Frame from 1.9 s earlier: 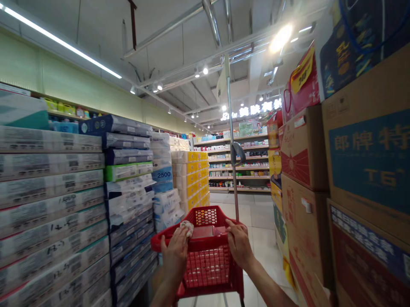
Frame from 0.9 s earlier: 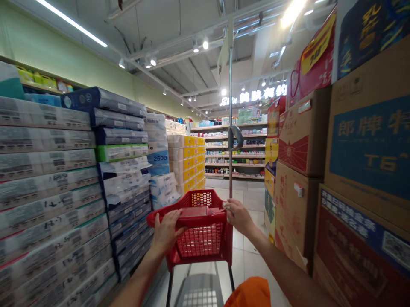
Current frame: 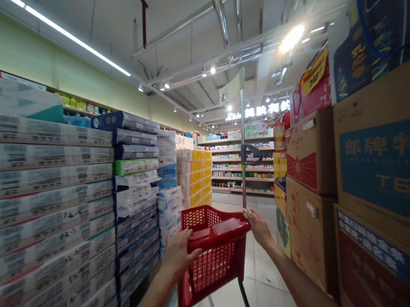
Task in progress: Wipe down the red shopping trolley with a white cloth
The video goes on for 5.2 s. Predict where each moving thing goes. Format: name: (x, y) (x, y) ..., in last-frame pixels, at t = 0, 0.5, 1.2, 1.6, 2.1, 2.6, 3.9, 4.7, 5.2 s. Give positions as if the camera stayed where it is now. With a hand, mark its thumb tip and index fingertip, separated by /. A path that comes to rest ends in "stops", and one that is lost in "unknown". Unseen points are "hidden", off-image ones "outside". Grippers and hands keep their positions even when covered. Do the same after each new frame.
red shopping trolley: (210, 252) (203, 247) (205, 250) (198, 258) (200, 256) (200, 259) (197, 257) (194, 263) (194, 262)
white cloth: (245, 212) (232, 224) (246, 223) (233, 227) (246, 218) (235, 228) (249, 240) (240, 237) (237, 236)
left hand: (199, 249)/(197, 233) (223, 258)/(221, 232) (213, 269)/(211, 242) (197, 275)/(199, 247) (191, 288)/(194, 254) (188, 291)/(194, 254) (187, 288)/(193, 254) stops
right hand: (248, 215)/(243, 212) (236, 224)/(230, 226) (251, 223)/(245, 222) (240, 229)/(232, 223) (246, 228)/(239, 220) (241, 235)/(233, 226) (259, 256)/(248, 244) (251, 248)/(239, 238) (248, 250)/(236, 241)

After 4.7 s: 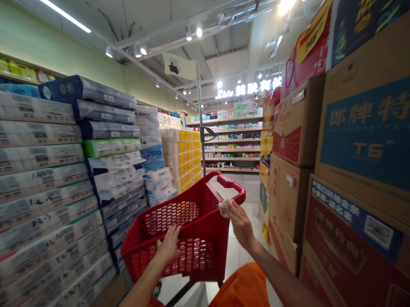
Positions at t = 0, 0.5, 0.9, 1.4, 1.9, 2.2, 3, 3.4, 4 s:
white cloth: (224, 208) (222, 208) (219, 216) (201, 221) (176, 235) (160, 249) (140, 273) (161, 263) (173, 238)
left hand: (174, 251)/(180, 226) (174, 252)/(179, 226) (174, 254)/(179, 226) (169, 261)/(174, 232) (147, 276)/(154, 245) (141, 275)/(149, 245) unknown
right hand: (234, 217)/(223, 209) (231, 219)/(221, 212) (227, 225)/(216, 218) (207, 233)/(198, 227) (180, 251)/(172, 246) (162, 263)/(152, 260) (138, 286)/(131, 282) (159, 275)/(151, 270) (178, 255)/(168, 249)

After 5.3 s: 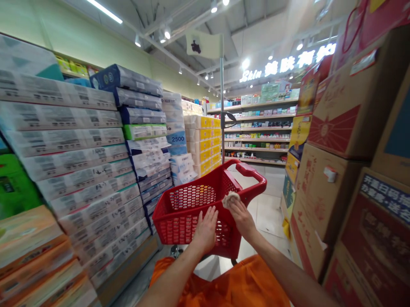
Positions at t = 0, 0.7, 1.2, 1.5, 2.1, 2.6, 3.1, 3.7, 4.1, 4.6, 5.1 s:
red shopping trolley: (205, 213) (205, 212) (201, 213) (202, 213) (211, 213) (215, 213) (209, 211) (206, 211) stops
white cloth: (229, 200) (248, 200) (259, 180) (232, 191) (228, 194) (213, 203) (189, 213) (163, 217) (166, 215) (174, 212) (189, 209)
left hand: (212, 234)/(217, 212) (222, 231)/(228, 210) (217, 226)/(221, 204) (202, 227)/(203, 207) (201, 231)/(199, 210) (212, 211)/(209, 196) (188, 216)/(192, 208) (162, 220)/(165, 211) (167, 218)/(171, 209) (176, 216)/(179, 207) (190, 212)/(193, 204)
right hand: (233, 213)/(225, 206) (256, 209)/(245, 200) (267, 191)/(258, 183) (239, 197)/(229, 194) (236, 197)/(229, 191) (214, 207)/(209, 190) (229, 205)/(223, 195) (224, 205)/(221, 200) (231, 198)/(231, 192) (239, 194)/(239, 189) (243, 193)/(240, 189)

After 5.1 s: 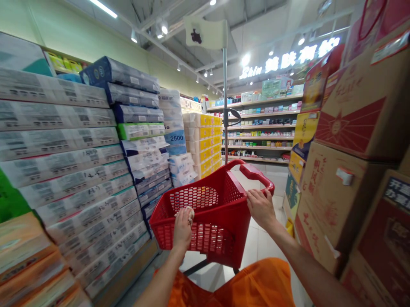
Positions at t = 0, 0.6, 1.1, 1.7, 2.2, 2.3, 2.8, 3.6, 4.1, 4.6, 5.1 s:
white cloth: (190, 214) (205, 210) (190, 213) (182, 215) (192, 213) (200, 212) (208, 208) (201, 209) (200, 211) (208, 208) (237, 196)
left hand: (191, 217)/(194, 208) (204, 215)/(208, 205) (195, 218)/(200, 208) (180, 221)/(186, 212) (189, 220)/(195, 210) (194, 219)/(201, 210) (204, 218)/(211, 207) (200, 214)/(202, 206) (199, 214)/(203, 206) (202, 230)/(201, 210) (206, 228)/(202, 209)
right hand: (248, 197)/(244, 193) (249, 201)/(244, 193) (240, 203)/(236, 196) (228, 212)/(223, 204) (229, 211)/(224, 203) (233, 209)/(228, 200) (237, 209)/(230, 199) (236, 209)/(231, 198) (234, 209)/(228, 199) (208, 215)/(204, 209) (244, 199)/(235, 196)

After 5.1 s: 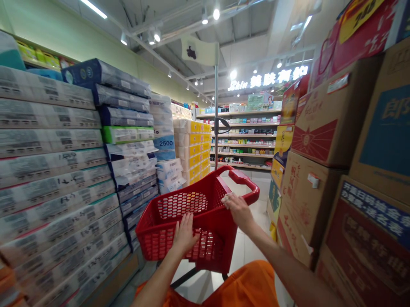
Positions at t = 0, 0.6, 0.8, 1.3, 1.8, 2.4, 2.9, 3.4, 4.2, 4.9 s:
red shopping trolley: (192, 223) (194, 224) (195, 223) (195, 224) (195, 224) (195, 223) (197, 221) (196, 223) (203, 221) (206, 220)
white cloth: (226, 200) (219, 206) (240, 192) (239, 192) (235, 196) (212, 209) (206, 215) (177, 220) (179, 221) (182, 220)
left hand: (195, 235)/(191, 216) (195, 237)/(193, 216) (195, 237)/(193, 216) (196, 238)/(193, 216) (197, 238)/(193, 217) (198, 233)/(196, 213) (204, 217)/(208, 211) (172, 227)/(176, 216) (174, 228)/(180, 217) (178, 226)/(183, 216)
right hand: (232, 203)/(224, 201) (224, 207)/(217, 205) (241, 196)/(234, 192) (240, 198)/(234, 193) (235, 199)/(231, 194) (219, 215)/(213, 201) (228, 210)/(221, 198) (218, 216)/(212, 209) (221, 218)/(217, 210) (229, 214)/(221, 210)

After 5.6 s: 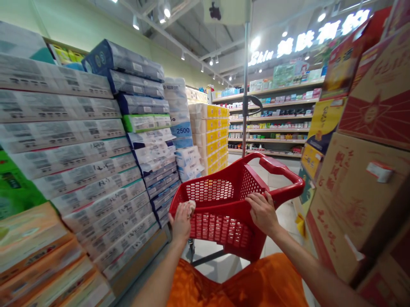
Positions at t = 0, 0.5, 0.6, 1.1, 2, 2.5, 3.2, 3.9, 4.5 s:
white cloth: (191, 207) (186, 208) (208, 205) (215, 204) (222, 203) (287, 177) (267, 222) (252, 197) (204, 230)
left hand: (187, 214)/(191, 204) (186, 213)/(188, 203) (203, 212)/(207, 201) (209, 211)/(214, 201) (214, 220)/(210, 200) (211, 221)/(209, 203) (213, 225)/(211, 204) (210, 228)/(211, 208) (173, 250)/(174, 226)
right hand: (253, 206)/(244, 199) (253, 207)/(244, 199) (253, 207)/(244, 199) (254, 207)/(244, 199) (217, 210)/(218, 200) (291, 183)/(284, 176) (276, 230)/(262, 224) (260, 214)/(250, 207) (200, 241)/(196, 240)

